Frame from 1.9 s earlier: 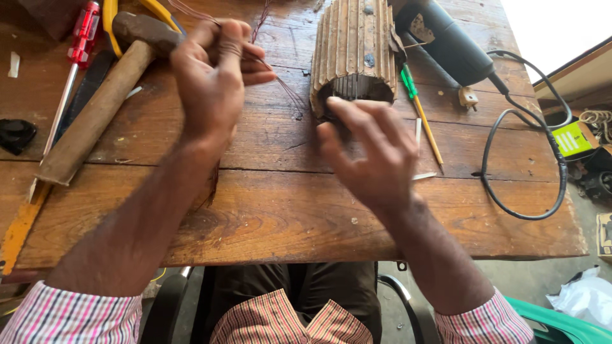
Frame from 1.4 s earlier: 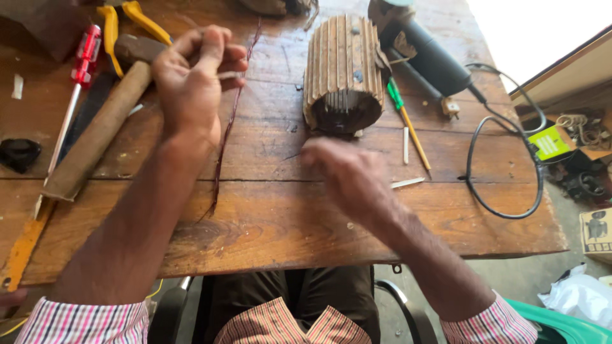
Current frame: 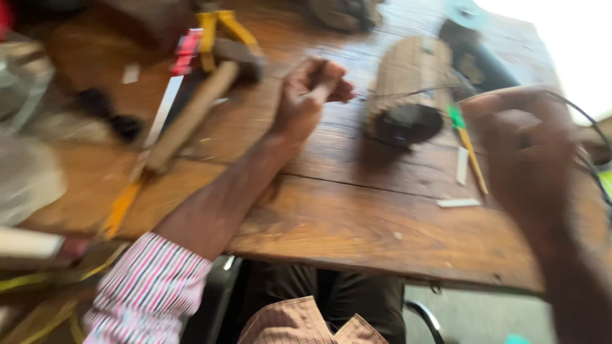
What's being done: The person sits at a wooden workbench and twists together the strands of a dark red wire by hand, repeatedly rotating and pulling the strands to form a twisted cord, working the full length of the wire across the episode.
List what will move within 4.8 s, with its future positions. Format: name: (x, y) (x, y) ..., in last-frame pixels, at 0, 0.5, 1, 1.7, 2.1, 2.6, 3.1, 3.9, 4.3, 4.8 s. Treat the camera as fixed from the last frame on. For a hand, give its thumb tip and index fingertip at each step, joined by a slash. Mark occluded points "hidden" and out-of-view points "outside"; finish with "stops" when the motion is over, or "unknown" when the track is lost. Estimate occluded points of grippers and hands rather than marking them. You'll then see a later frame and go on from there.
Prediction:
dark red wire strand bundle: (402, 94) (425, 81) (417, 74) (335, 130) (333, 128) (337, 134) (337, 141) (360, 137) (415, 120) (419, 144)
left hand: (346, 52)/(353, 61) (360, 53)/(366, 55) (330, 7)/(343, 23) (300, 12)/(302, 33) (292, 13)/(292, 29) (290, 20)/(288, 36) (287, 10)/(289, 25) (291, 16)/(297, 29) (357, 69)/(371, 82) (395, 118)/(407, 129)

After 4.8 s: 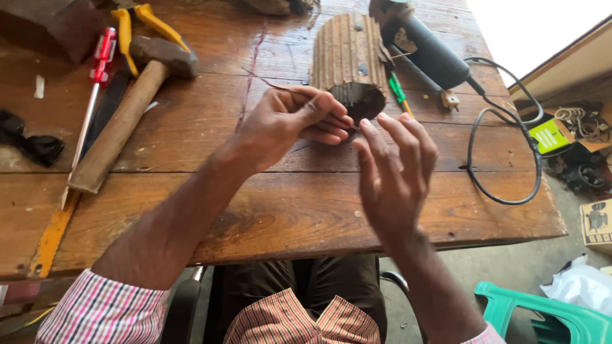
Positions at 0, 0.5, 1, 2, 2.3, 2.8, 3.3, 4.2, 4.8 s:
dark red wire strand bundle: (352, 125) (358, 110) (344, 118) (334, 120) (320, 138) (342, 101) (326, 117) (268, 75) (286, 143)
left hand: (325, 102)/(340, 112) (320, 106)/(331, 117) (321, 110)/(324, 122) (311, 90)/(319, 105) (313, 91)/(319, 109) (300, 77)/(311, 92) (261, 41)/(278, 53) (252, 34)/(268, 48) (207, 28)/(213, 47)
right hand: (360, 141)/(367, 123) (371, 124)/(357, 134) (371, 141)/(374, 146) (395, 129)/(377, 135) (351, 187)/(349, 190) (392, 136)/(375, 144) (384, 176)/(373, 190) (416, 145)/(407, 147) (373, 217)/(359, 206)

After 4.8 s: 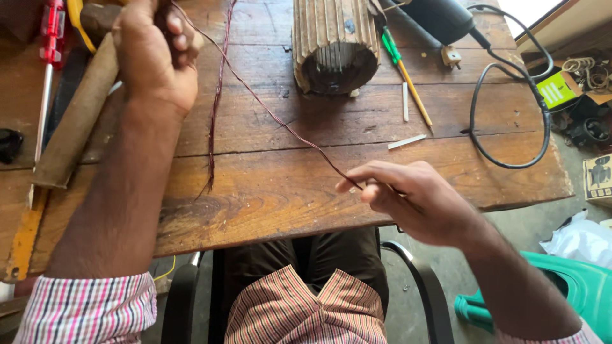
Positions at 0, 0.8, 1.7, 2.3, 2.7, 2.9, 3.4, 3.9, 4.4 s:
dark red wire strand bundle: (273, 117) (277, 136) (243, 81) stops
dark red wire strand bundle: hidden hidden hidden hidden hidden hidden (338, 91) (338, 93) (337, 107)
left hand: outside/(169, 7) outside/(218, 14) outside (309, 102)/(317, 80) (315, 105)/(324, 79) (317, 105)/(321, 84) (323, 107)/(318, 90) (320, 108)/(319, 94) (332, 118)/(320, 110)
right hand: (368, 195)/(352, 184) (350, 240)/(332, 243) (333, 73)/(319, 82) (364, 84)/(364, 73) (357, 96)/(355, 87) (354, 94)/(356, 88) (348, 108)/(353, 87) (350, 99)/(351, 91) (342, 119)/(345, 105)

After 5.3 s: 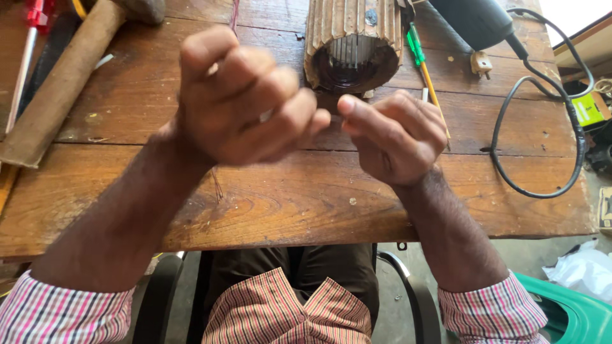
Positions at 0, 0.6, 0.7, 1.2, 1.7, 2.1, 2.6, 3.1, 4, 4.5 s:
dark red wire strand bundle: (335, 116) (306, 81) (303, 75) (257, 70) (223, 76) (249, 75) stops
left hand: (324, 116)/(300, 99) (304, 51)/(335, 58) (298, 29)/(321, 44) outside outside/(151, 1) (236, 10)/(254, 25) (235, 8)/(257, 32) stops
right hand: (339, 122)/(345, 105) (331, 97)/(330, 81) (323, 99)/(321, 85) (294, 123)/(288, 105) (330, 93)/(319, 95) (333, 95)/(340, 77) (337, 90)/(342, 84) (330, 93)/(326, 80) (336, 103)/(343, 81) (328, 98)/(343, 83)

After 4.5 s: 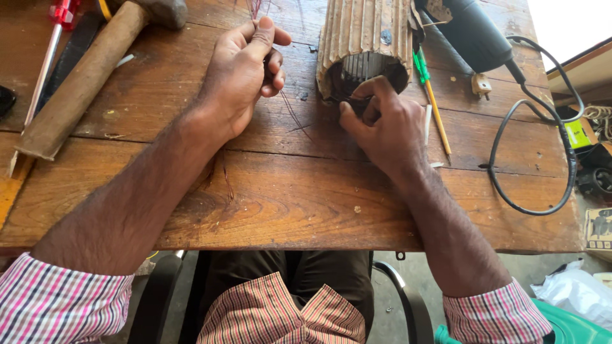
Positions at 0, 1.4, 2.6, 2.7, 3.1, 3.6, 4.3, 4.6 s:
dark red wire strand bundle: (275, 81) (285, 88) (330, 114) (315, 133) (304, 135) (289, 95) (262, 88) (319, 111)
left hand: (267, 18)/(284, 42) (278, 32)/(298, 55) (328, 83)/(324, 105) (333, 93)/(326, 119) (321, 66)/(319, 111) (285, 16)/(294, 46) outside/(261, 16) (328, 72)/(331, 104)
right hand: (345, 107)/(360, 94) (334, 97)/(349, 94) (330, 139)/(354, 166) (315, 165)/(342, 182) (301, 179)/(308, 159) (300, 151)/(298, 124) (326, 144)/(297, 133) (319, 132)/(323, 122)

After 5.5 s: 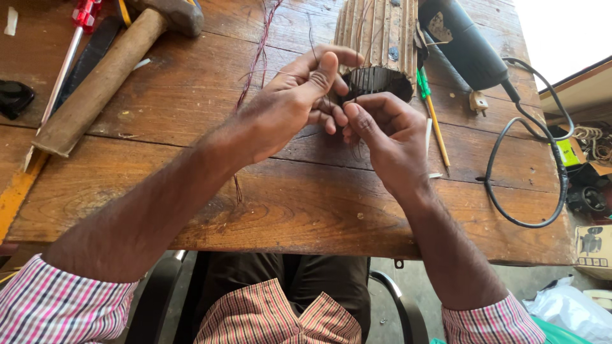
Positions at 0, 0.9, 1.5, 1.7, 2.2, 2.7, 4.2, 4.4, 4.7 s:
dark red wire strand bundle: (350, 97) (332, 113) (348, 97) (344, 97) (345, 97) (333, 101) (282, 89) (266, 86) (253, 91)
left hand: (327, 60)/(356, 68) (347, 85)/(337, 108) (318, 52)/(331, 34) (327, 58)/(329, 38) (335, 76)/(331, 40) (341, 79)/(335, 20) unknown
right hand: (353, 110)/(349, 108) (337, 126)/(328, 119) (349, 111)/(344, 105) (344, 114)/(338, 108) (346, 113)/(338, 109) (340, 120)/(332, 118) (314, 134)/(302, 131) (309, 138)/(300, 134) (312, 149)/(302, 145)

